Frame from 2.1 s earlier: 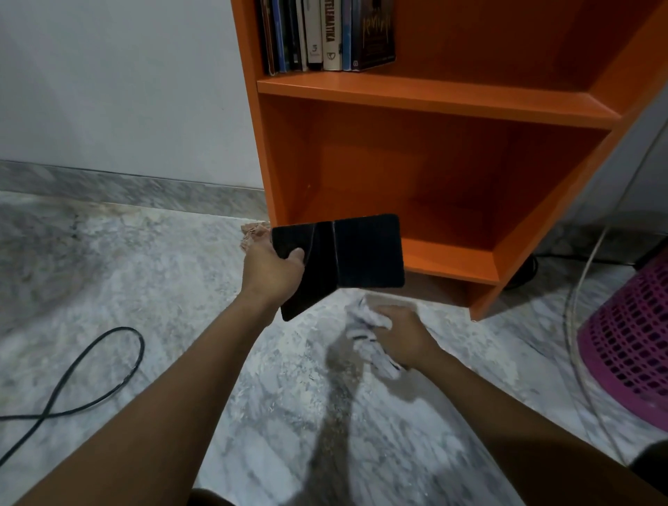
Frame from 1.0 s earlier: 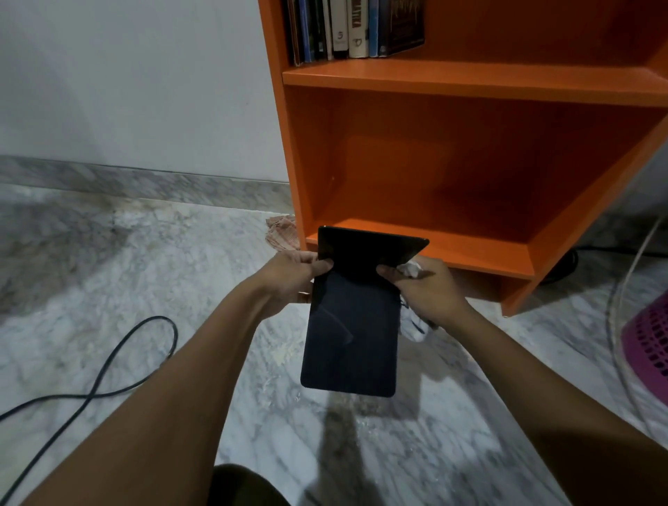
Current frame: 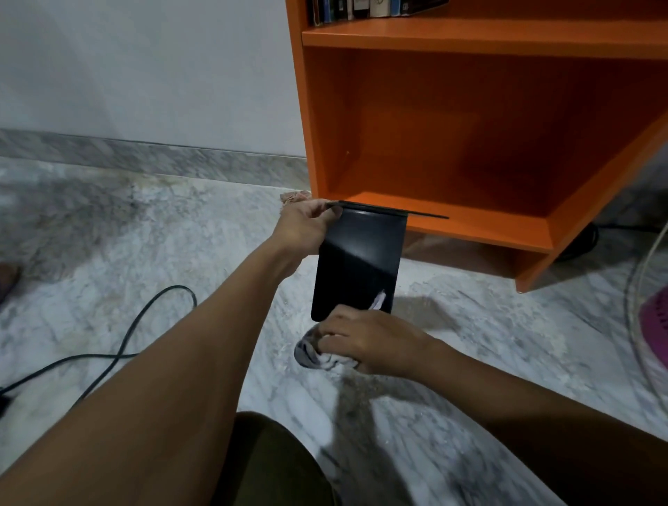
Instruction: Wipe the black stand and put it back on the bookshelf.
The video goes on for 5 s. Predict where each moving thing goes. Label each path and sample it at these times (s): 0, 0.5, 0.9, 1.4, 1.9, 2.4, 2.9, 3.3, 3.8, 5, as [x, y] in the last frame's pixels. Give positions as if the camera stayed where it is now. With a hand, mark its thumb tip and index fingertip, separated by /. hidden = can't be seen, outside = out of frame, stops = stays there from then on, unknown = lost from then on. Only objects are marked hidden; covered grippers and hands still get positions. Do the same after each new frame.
black metal bookend stand: [360, 256] [344, 255] [345, 242] [344, 248] [354, 255] [330, 261] [342, 265] [353, 265] [350, 271] [329, 264]
white striped rag: [318, 352] [361, 268] [394, 307] [376, 229] [409, 247] [338, 321] [365, 250] [409, 267] [394, 261] [394, 259]
left hand: [338, 205]/[346, 211] [336, 202]/[344, 205] [326, 201]/[339, 198] [345, 216]/[347, 217] [340, 215]/[349, 218] [316, 228]/[320, 240] [334, 232]/[330, 241] [331, 223]/[333, 235] [328, 228]/[334, 239] [304, 219]/[305, 229]
right hand: [354, 340]/[323, 341] [370, 274]/[367, 263] [402, 314]/[394, 307] [378, 216]/[382, 191] [416, 229]/[417, 236] [337, 327]/[326, 321] [371, 235]/[362, 233] [415, 265]/[409, 270] [405, 248]/[398, 254] [405, 248]/[397, 254]

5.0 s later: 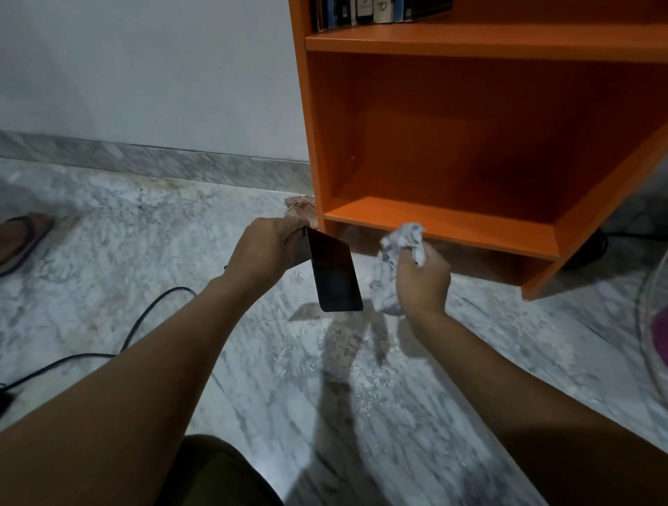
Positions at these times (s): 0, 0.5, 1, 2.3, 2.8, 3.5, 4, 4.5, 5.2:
black metal bookend stand: [329, 266] [343, 275] [329, 256] [339, 297] [343, 308] [357, 315] [341, 288] [324, 318] [339, 246]
white striped rag: [395, 263] [400, 279] [379, 279] [382, 300] [373, 283] [390, 296] [384, 290] [342, 239] [351, 306]
left hand: [304, 220]/[306, 231] [324, 228]/[329, 234] [313, 224]/[296, 201] [331, 294]/[335, 301] [337, 307]/[340, 313] [343, 322]/[345, 323] [331, 295]/[325, 309] [323, 290]/[308, 304] [321, 265]/[321, 261]
right hand: [406, 252]/[398, 257] [407, 275]/[397, 269] [360, 250]/[357, 261] [383, 281]/[381, 297] [368, 273]/[367, 283] [397, 280]/[395, 286] [368, 271]/[365, 284] [342, 251]/[344, 234] [345, 219]/[328, 237]

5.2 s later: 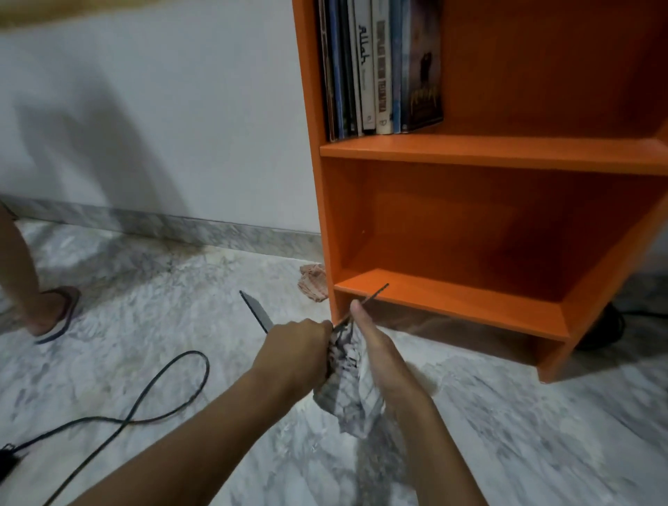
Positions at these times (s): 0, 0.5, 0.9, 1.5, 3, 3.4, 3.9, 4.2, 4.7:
black metal bookend stand: [340, 323] [403, 219] [529, 93] [479, 94] [421, 83] [410, 97] [408, 88] [413, 76] [413, 64]
white striped rag: [350, 384] [433, 268] [595, 126] hidden [448, 133] [438, 156] [432, 148] [437, 142] [560, 128]
row of books: [378, 68] [378, 68] [378, 68] [378, 68] [369, 47] [365, 39] [367, 48] [369, 30] [364, 35]
left hand: [324, 341]/[324, 336] [360, 243]/[355, 229] [369, 123]/[354, 119] [408, 51]/[356, 37] [419, 47]/[339, 51] [404, 71]/[340, 40] [333, 82]/[337, 80] [401, 93]/[383, 38] [407, 92]/[389, 33]
right hand: [345, 300]/[331, 313] [421, 183]/[430, 222] [568, 20]/[577, 51] [519, 42]/[520, 67] [424, 122]/[430, 113] [410, 126]/[405, 122] [411, 123]/[402, 121] [413, 118]/[409, 120] [546, 125]/[546, 125]

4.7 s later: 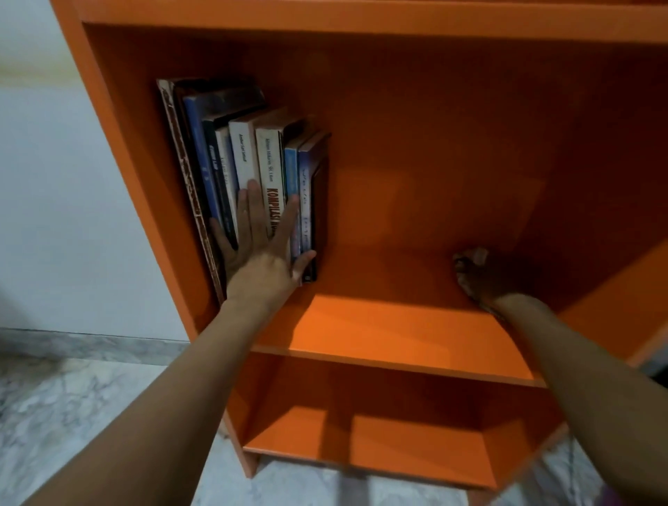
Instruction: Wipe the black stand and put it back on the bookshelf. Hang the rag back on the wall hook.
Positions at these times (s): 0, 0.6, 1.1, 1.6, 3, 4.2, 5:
white striped rag: [470, 271] [327, 287] [253, 373] [243, 376] [338, 347] hidden hidden
row of books: [256, 188] [234, 203] stops
left hand: [314, 250]/[287, 192] [295, 245]/[287, 191] [274, 252]/[275, 201] [172, 271]/[152, 260] [323, 330]/[331, 346] unknown
right hand: [457, 264]/[456, 267] [324, 280]/[319, 276] [246, 379]/[252, 371] [232, 377]/[208, 364] [346, 293]/[325, 293] unknown

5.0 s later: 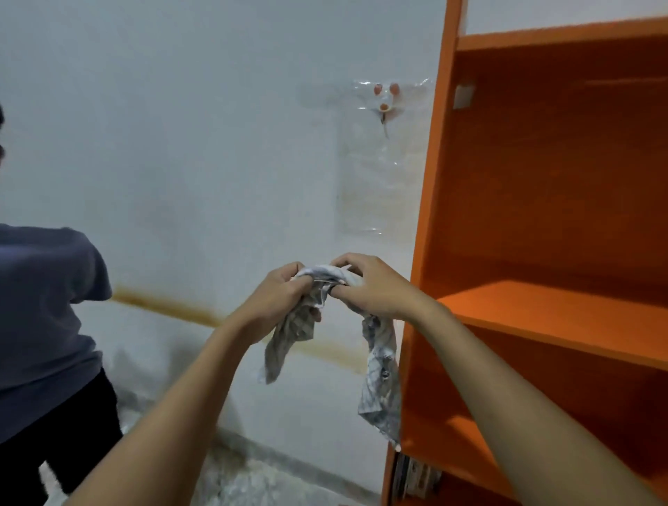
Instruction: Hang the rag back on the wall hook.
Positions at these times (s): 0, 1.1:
white striped rag: [332, 297] [383, 159]
left hand: [311, 284]/[311, 289] [369, 111]/[371, 114]
right hand: [329, 287]/[325, 276] [389, 105]/[391, 101]

